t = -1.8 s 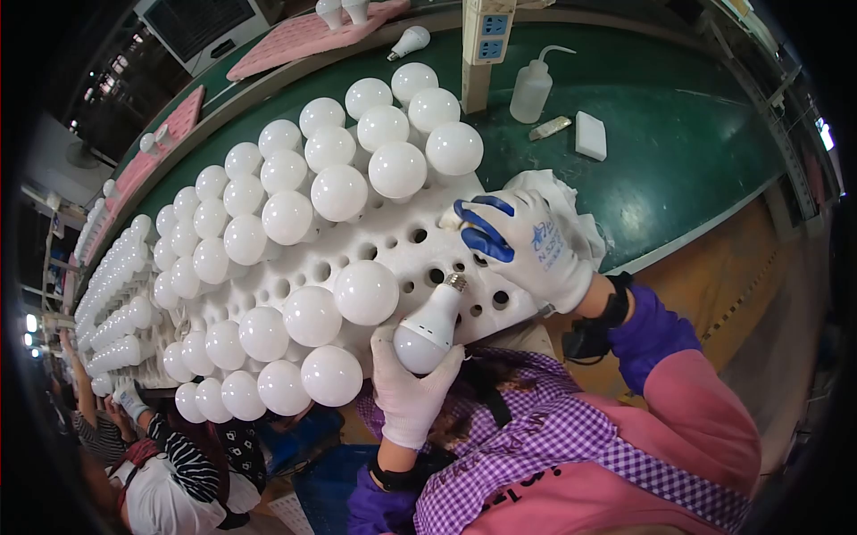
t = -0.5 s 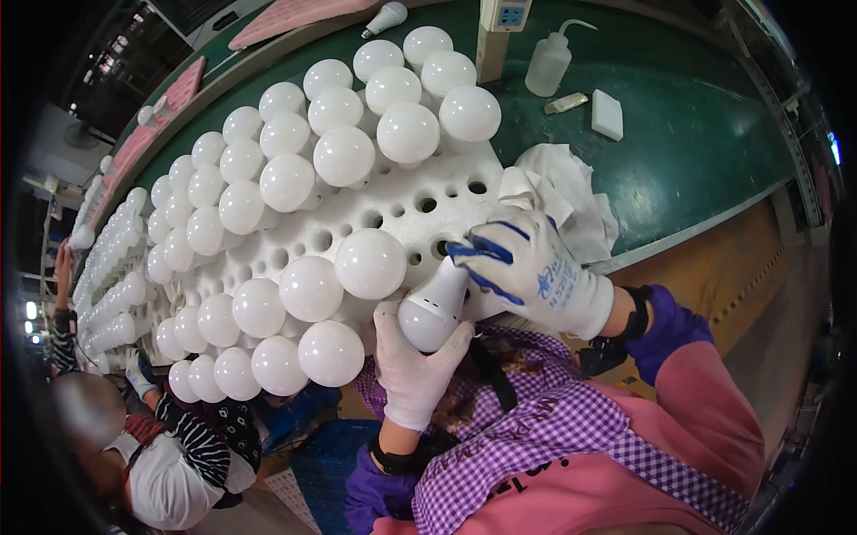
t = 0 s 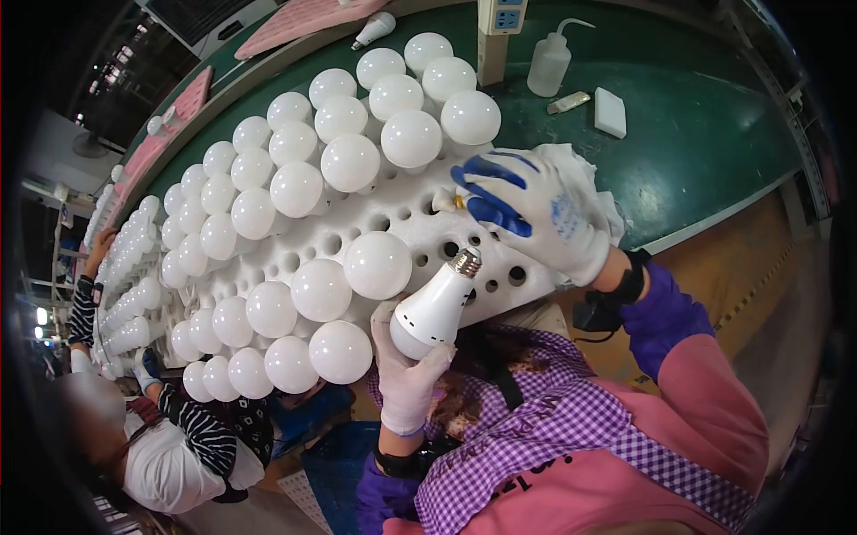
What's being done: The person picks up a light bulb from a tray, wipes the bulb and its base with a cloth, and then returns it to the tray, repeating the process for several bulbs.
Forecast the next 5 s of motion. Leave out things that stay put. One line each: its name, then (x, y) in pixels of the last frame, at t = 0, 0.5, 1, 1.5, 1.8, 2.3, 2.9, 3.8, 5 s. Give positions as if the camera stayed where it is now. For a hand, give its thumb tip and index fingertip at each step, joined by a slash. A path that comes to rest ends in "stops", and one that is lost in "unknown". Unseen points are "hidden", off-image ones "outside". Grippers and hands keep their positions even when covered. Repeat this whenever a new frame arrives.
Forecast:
white LED light bulb: (433, 309) (460, 295) (508, 264) (512, 269) (509, 263) (502, 265) (586, 34) hidden hidden
white LED light bulb: (378, 265) (378, 265) (378, 265) (378, 265) (378, 265) (378, 265) (307, 290) (450, 295) (450, 299)
crumpled white rag: (578, 187) (561, 209) (586, 228) (571, 213) stops
translucent squeeze bottle: (549, 64) (549, 64) (549, 64) (549, 64) (549, 64) (549, 64) (549, 64) (549, 64) (531, 63)
left hand: (449, 346)/(401, 299) (478, 331)/(427, 280) (521, 299)/(474, 243) (514, 313)/(458, 242) (526, 310)/(466, 235) (504, 287)/(468, 239) (388, 298)/(386, 229) (465, 321)/(412, 272) (466, 322)/(414, 273)
right hand: (478, 218)/(465, 177) (565, 219)/(561, 194) (557, 230)/(548, 196) (554, 261)/(535, 216) (557, 264)/(532, 216) (554, 269)/(539, 218) (605, 103)/(604, 64) (503, 56)/(515, 43) (511, 84)/(541, 61)

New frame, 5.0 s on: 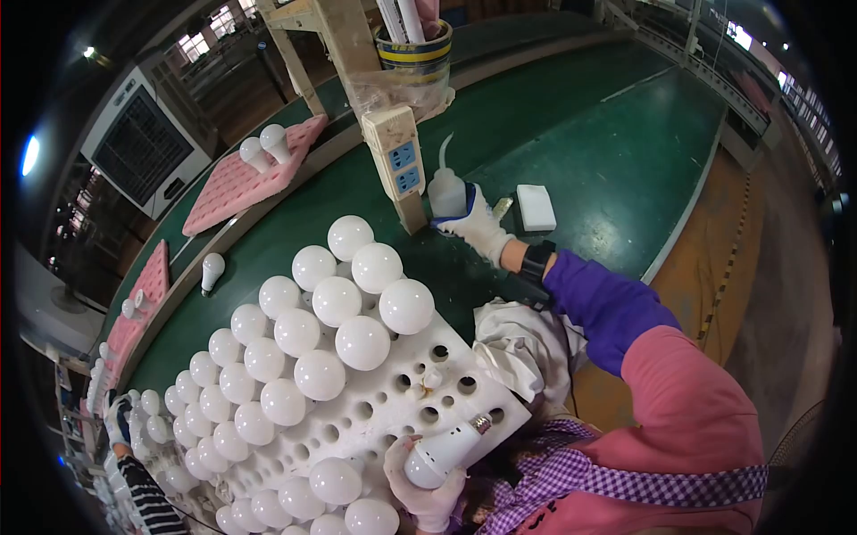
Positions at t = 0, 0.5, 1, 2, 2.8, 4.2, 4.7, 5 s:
white LED light bulb: (443, 453) (420, 453) (422, 471) (434, 468) (331, 359) (192, 395) stops
white LED light bulb: (371, 519) (371, 519) (371, 519) (371, 519) (371, 519) (428, 481) (422, 469) (420, 473)
left hand: (462, 467)/(406, 444) (438, 472)/(380, 443) (456, 486)/(380, 453) (464, 476)/(403, 441) (443, 517)/(385, 503) (402, 532)/(412, 472) (448, 495)/(372, 469) (441, 516)/(398, 462)
right hand: (436, 224)/(456, 186) (468, 237)/(476, 194) (458, 462)/(422, 423) (466, 461)/(432, 428) (374, 328)/(345, 283) (462, 496)/(414, 463) (442, 484)/(415, 454) (450, 488)/(405, 455)

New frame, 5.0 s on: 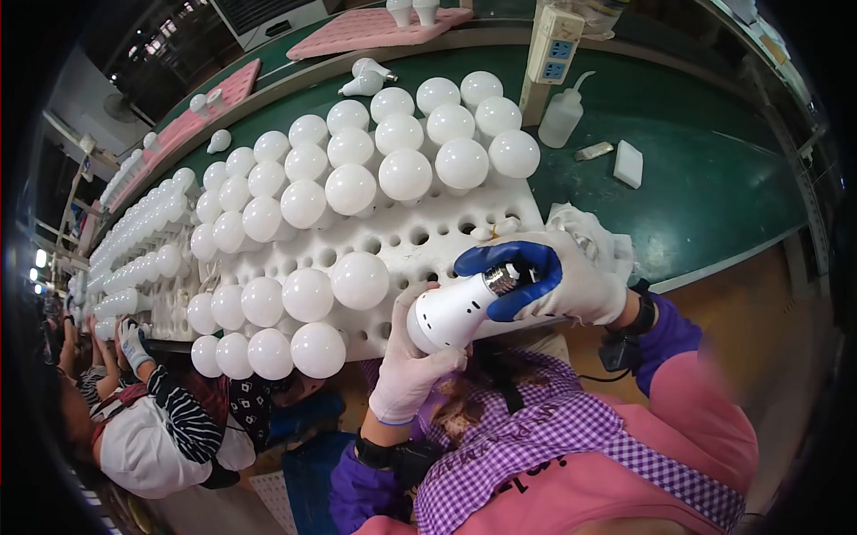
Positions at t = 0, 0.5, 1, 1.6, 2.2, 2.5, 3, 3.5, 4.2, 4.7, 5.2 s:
white LED light bulb: (454, 310) (444, 301) (422, 257) (457, 279) (456, 300) (455, 300) (445, 305) (450, 301) (471, 304) (457, 43) (347, 83)
white LED light bulb: (359, 281) (359, 281) (359, 281) (359, 281) (359, 281) (359, 281) (359, 281) (359, 281) (359, 281) (367, 281) (414, 277)
small cloth wad with yellow band: (493, 231) hidden hidden hidden (480, 220) (471, 244) (474, 235) (476, 227) (495, 225) stops
left hand: (463, 356)/(438, 289) (465, 336)/(409, 278) (430, 315)/(361, 243) (434, 291)/(416, 251) (465, 325)/(425, 273) (468, 323)/(424, 273) (464, 323)/(422, 272) (458, 330)/(418, 276) (491, 337)/(431, 274) (363, 303)/(371, 246) (444, 306)/(369, 254)
right hand: (494, 320)/(470, 263) (482, 289)/(461, 259) (465, 244)/(445, 206) (501, 277)/(488, 246) (494, 243)/(487, 210) (483, 260)/(476, 228) (470, 307)/(449, 290) (488, 241)/(478, 215) (531, 305)/(503, 252) (478, 41)/(483, 15) (471, 255)/(445, 233)

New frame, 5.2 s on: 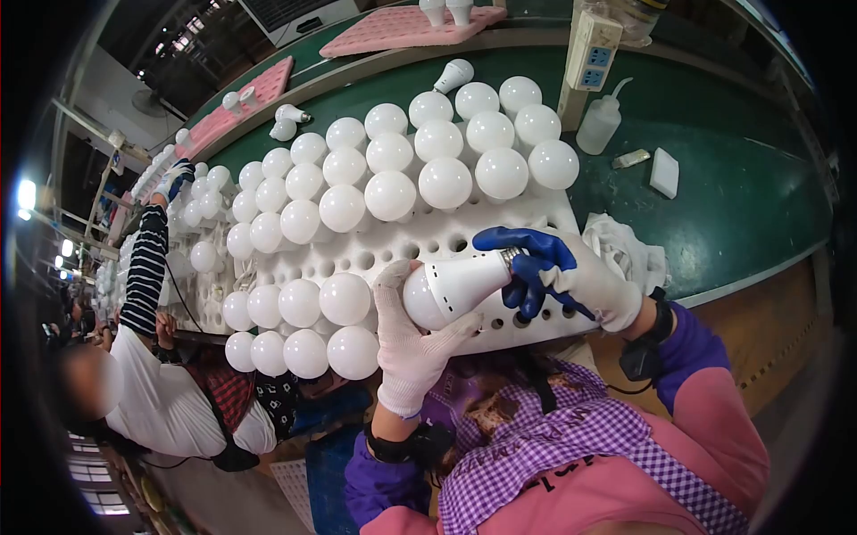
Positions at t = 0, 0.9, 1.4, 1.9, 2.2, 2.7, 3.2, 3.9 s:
white LED light bulb: (453, 288) (473, 292) (472, 306) (468, 312) (461, 317) (459, 318) (454, 317) (446, 307)
small cloth wad with yellow band: (532, 235) (532, 235) (532, 235) (497, 263) (472, 281) hidden hidden hidden
left hand: (480, 317)/(409, 263) (479, 320)/(438, 263) (484, 335)/(437, 282) (467, 342)/(432, 286) (466, 346)/(432, 289) (469, 343)/(424, 286) (467, 342)/(427, 287) (470, 326)/(428, 280)
right hand: (509, 270)/(484, 245) (514, 269)/(503, 262) (528, 272)/(516, 253) (513, 272)/(507, 240) (477, 305)/(460, 267) (473, 304)/(460, 285) (472, 306)/(457, 283) (468, 325)/(460, 294)

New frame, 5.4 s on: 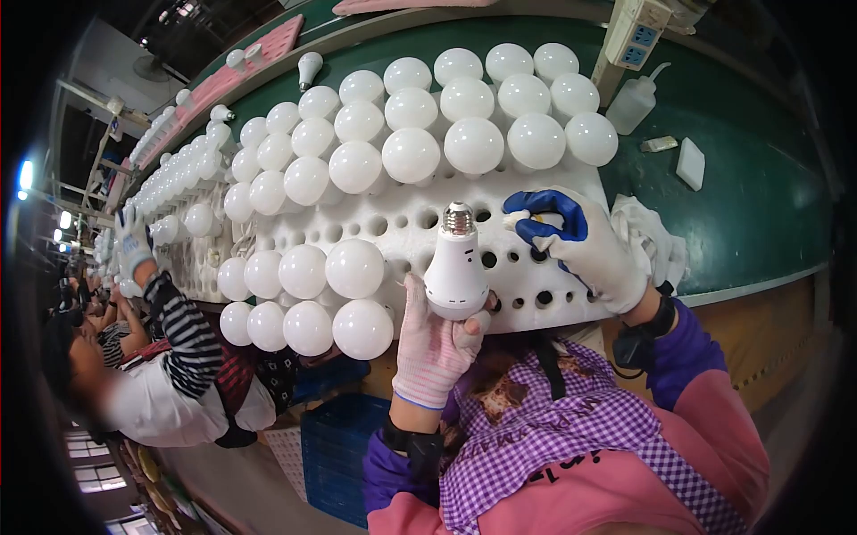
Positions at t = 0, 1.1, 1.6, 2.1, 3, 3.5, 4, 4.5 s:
white LED light bulb: (457, 267) (439, 270) (429, 269) (446, 276) (435, 287) (463, 265) (484, 285) (497, 291)
small cloth wad with yellow band: (542, 222) (469, 221) (460, 264) (471, 211) (480, 233) (580, 205) (555, 233) (537, 248)
left hand: (399, 272)/(462, 262) (407, 277)/(463, 256) (398, 279)/(446, 255) (427, 277)/(479, 260) (433, 286)/(476, 274) (475, 293)/(421, 264) (496, 322)/(446, 272) (505, 327)/(477, 279)
right hand: (523, 232)/(514, 216) (469, 239)/(464, 198) (484, 287)/(462, 251) (472, 234)/(471, 195) (479, 262)/(463, 215) (571, 209)/(565, 193) (546, 247)/(553, 215) (539, 269)/(537, 235)

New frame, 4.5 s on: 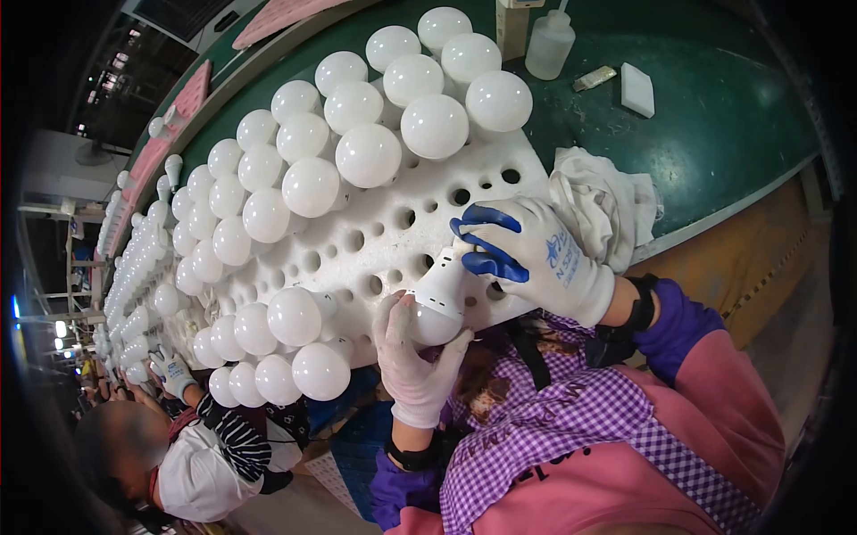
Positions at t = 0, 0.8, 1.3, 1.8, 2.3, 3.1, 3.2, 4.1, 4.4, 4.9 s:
white LED light bulb: (438, 300) (434, 295) (434, 293) (435, 300) (429, 291) (504, 290) (507, 279) (506, 274) (500, 273) (495, 268)
small cloth wad with yellow band: (465, 245) hidden hidden hidden (432, 199) (453, 199) stops
crumpled white rag: (603, 203) (603, 203) (603, 203) (603, 203) (603, 203) (562, 226) (550, 225) (560, 224) (557, 222) (546, 214)
left hand: (461, 331)/(407, 298) (459, 321)/(401, 291) (459, 319)/(397, 290) (459, 320)/(397, 286) (458, 317)/(390, 291) (522, 304)/(484, 267) (523, 304)/(482, 267) (522, 302)/(476, 269) (520, 304)/(466, 267) (519, 293)/(464, 256)
right hand: (475, 266)/(461, 231) (468, 296)/(447, 268) (476, 323)/(445, 295) (460, 306)/(430, 291) (442, 213)/(425, 180) (553, 297)/(536, 273) (556, 260)/(543, 234) (574, 220)/(555, 191) (575, 230)/(560, 191) (550, 265)/(531, 238)

